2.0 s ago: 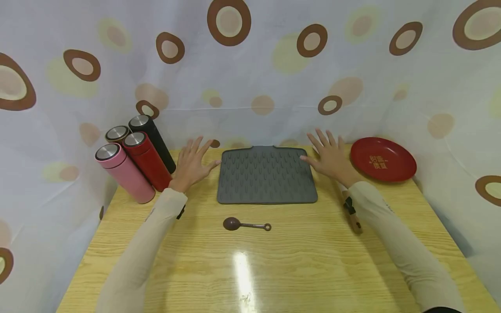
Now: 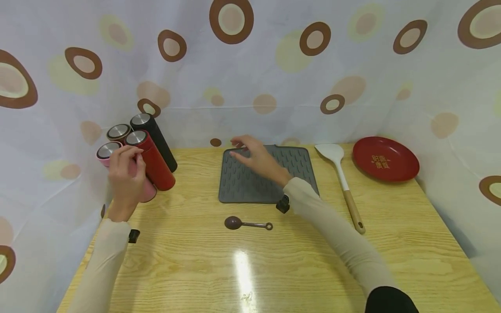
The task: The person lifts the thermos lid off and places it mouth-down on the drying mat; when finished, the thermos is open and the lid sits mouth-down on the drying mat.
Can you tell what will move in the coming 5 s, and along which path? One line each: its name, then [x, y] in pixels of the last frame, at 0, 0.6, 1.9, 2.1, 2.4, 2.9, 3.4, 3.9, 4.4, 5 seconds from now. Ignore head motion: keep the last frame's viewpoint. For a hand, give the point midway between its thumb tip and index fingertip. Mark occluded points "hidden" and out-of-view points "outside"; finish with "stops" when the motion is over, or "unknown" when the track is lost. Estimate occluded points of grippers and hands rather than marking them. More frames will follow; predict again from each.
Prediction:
pink thermos body: [144, 190] [132, 178] [177, 178] [183, 174] [190, 173] [194, 170] [198, 165] [206, 168] [212, 170] [220, 170]
pink thermos lid: [108, 153] [112, 154] [177, 161] [186, 159] [201, 158] [220, 156] [226, 156] [233, 158] [239, 158] [246, 161]
left hand: [149, 152] [127, 155] [182, 171] [189, 169] [200, 167] [216, 164] [221, 163] [228, 164] [232, 164] [238, 166]
right hand: [237, 149] [227, 154] [207, 152] [205, 149] [205, 150] [222, 152] [228, 156] [236, 147] [241, 154] [247, 161]

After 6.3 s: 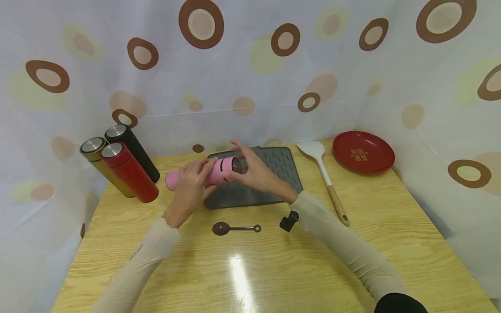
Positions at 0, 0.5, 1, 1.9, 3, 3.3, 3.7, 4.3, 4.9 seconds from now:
pink thermos body: [194, 176] [194, 175] [195, 176] [199, 171] [181, 168] [180, 168] [177, 167] [150, 163] [101, 169]
pink thermos lid: [229, 169] [232, 170] [231, 168] [238, 156] [284, 151] [282, 153] stops
left hand: [224, 173] [226, 173] [225, 172] [217, 167] [191, 159] [190, 159] [188, 158] [156, 156] [100, 159]
right hand: [234, 158] [237, 167] [235, 171] [243, 155] [286, 150] [283, 152] stops

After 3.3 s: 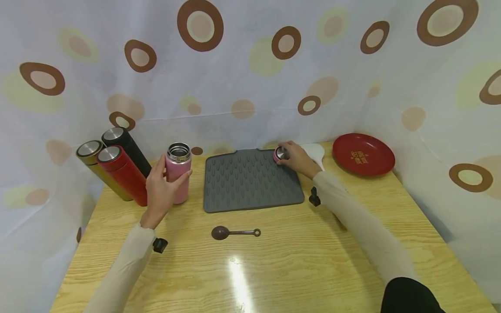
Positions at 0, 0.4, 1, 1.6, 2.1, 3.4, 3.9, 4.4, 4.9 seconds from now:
pink thermos body: [179, 173] [175, 172] [147, 169] [97, 175] [84, 191] [100, 190] stops
left hand: [189, 162] [186, 161] [154, 160] [97, 163] [86, 176] [102, 180] [118, 172] [128, 163] [129, 158]

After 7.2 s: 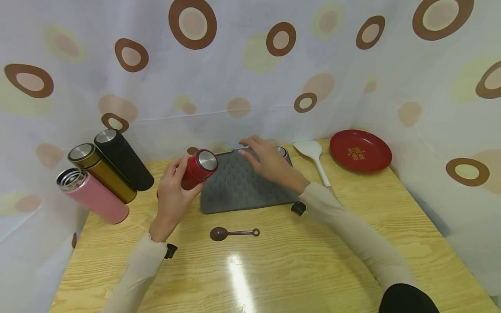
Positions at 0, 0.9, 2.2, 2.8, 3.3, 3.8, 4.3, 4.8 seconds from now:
red thermos body: [190, 177] [202, 181] [198, 182] [197, 182] [200, 184] [199, 185] [203, 186] [203, 186]
red thermos lid: [204, 163] [241, 170] [239, 170] [239, 174] [240, 176] stops
left hand: [206, 169] [230, 176] [223, 177] [225, 179] [226, 180] [226, 180] [228, 183] [230, 182]
right hand: [246, 149] [238, 170] [242, 165] [243, 170] [246, 160] [244, 166] [239, 173] [243, 170]

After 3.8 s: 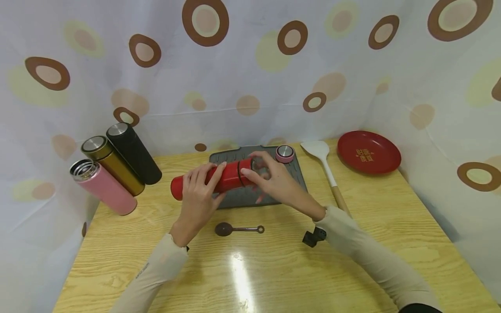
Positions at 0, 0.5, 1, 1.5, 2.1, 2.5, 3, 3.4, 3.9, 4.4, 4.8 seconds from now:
red thermos body: [207, 181] [210, 181] [211, 180] [215, 176] [200, 170] [175, 170] [152, 173] [144, 175] [139, 176] stops
red thermos lid: [247, 172] [250, 173] [251, 172] [262, 164] [273, 161] [277, 149] [265, 156] [264, 157] stops
left hand: [233, 177] [235, 179] [237, 179] [230, 176] [212, 169] [187, 165] [160, 168] [152, 170] [145, 171] [144, 171] [138, 170]
right hand: [252, 163] [247, 169] [250, 167] [260, 172] [272, 156] [275, 148] [266, 156] stops

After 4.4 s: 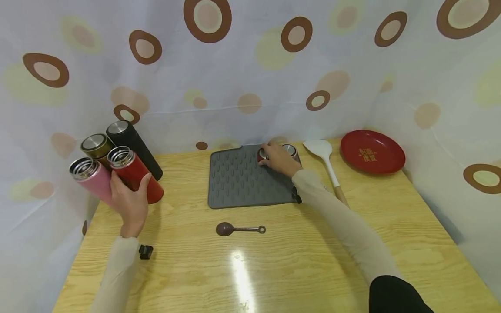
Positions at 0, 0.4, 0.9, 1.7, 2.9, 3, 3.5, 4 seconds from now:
black thermos: [137, 149] [137, 149] [137, 149] [143, 151] [156, 99] [161, 99] [195, 176] [197, 195]
left hand: [144, 170] [138, 169] [120, 137] [137, 131] [143, 93] [142, 93] [190, 136] [224, 170]
right hand: [265, 156] [265, 156] [265, 153] [265, 154] [265, 153] [264, 153] [265, 153] [252, 146]

